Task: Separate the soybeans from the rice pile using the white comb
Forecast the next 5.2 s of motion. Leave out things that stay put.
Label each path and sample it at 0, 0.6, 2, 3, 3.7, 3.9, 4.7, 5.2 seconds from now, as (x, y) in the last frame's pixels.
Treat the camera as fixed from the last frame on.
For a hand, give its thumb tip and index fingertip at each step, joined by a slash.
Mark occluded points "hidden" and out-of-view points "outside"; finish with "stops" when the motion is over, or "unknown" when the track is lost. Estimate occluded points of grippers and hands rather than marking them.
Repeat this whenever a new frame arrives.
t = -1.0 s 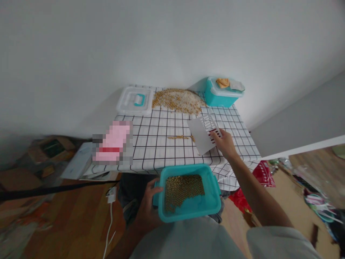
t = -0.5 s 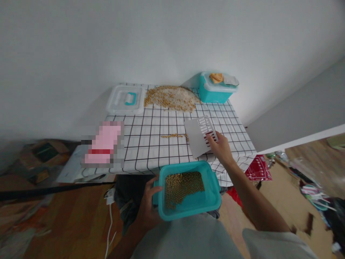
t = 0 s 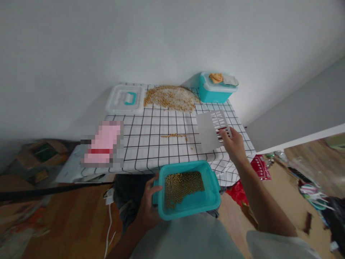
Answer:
white slotted plastic comb: (213, 130) (197, 126) (181, 135) (177, 139) (179, 141) (179, 141) (180, 144) (180, 146)
small batch of loose soybeans: (175, 136) (175, 136) (172, 136) (174, 144) (174, 147) (175, 147) (176, 150) (175, 151)
right hand: (220, 130)/(218, 131) (205, 124)/(206, 126) (190, 140)/(182, 135) (189, 139)/(180, 137) (190, 140)/(182, 137) (190, 140)/(182, 138) (192, 143)/(182, 142) (192, 146)/(183, 143)

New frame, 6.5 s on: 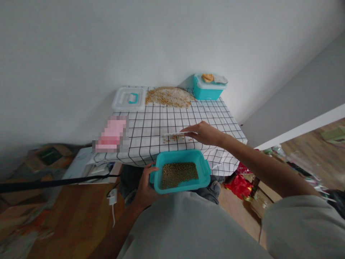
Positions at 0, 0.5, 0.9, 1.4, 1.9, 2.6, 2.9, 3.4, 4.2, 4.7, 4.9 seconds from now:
white slotted plastic comb: (177, 134) (178, 136) (179, 136) (180, 137) (179, 138) (184, 134) (184, 135) (183, 138) (185, 144) (192, 132) (187, 131)
right hand: (186, 135)/(180, 133) (187, 136)/(180, 135) (187, 138)/(181, 136) (188, 139)/(181, 138) (188, 141)/(181, 139) (193, 134)/(187, 131) (192, 137)/(187, 136) (191, 141)/(185, 141) (194, 150)/(193, 152) (196, 131)/(196, 135) (194, 134)/(194, 138)

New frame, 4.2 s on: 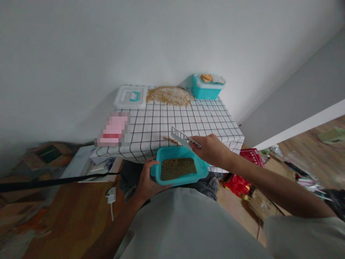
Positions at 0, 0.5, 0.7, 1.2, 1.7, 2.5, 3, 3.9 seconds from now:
white slotted plastic comb: (184, 139) (191, 128) (186, 127) (184, 129) (183, 128) (201, 143) (194, 138) (189, 143)
right hand: (193, 144)/(192, 147) (195, 127)/(195, 131) (193, 130)/(193, 133) (190, 134)/(191, 137) (190, 132)/(191, 135) (211, 144)/(205, 141) (202, 139)/(197, 137) (200, 144)/(193, 142)

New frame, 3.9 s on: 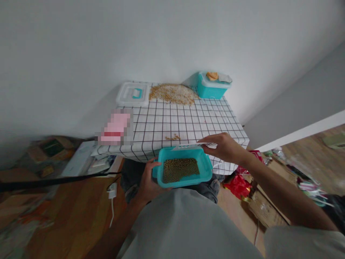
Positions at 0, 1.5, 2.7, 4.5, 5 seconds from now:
teal plastic tub of soybeans: (184, 167) (177, 165) (178, 170) (171, 125) (170, 126)
white slotted plastic comb: (193, 145) (180, 132) (201, 144) (213, 113) (210, 114)
left hand: (171, 186)/(160, 164) (164, 182)/(153, 163) (165, 189)/(155, 168) (167, 133)/(143, 109) (161, 137)/(150, 114)
right hand: (204, 147)/(197, 144) (188, 132)/(181, 130) (215, 150)/(206, 143) (215, 120)/(217, 113) (215, 121)/(216, 115)

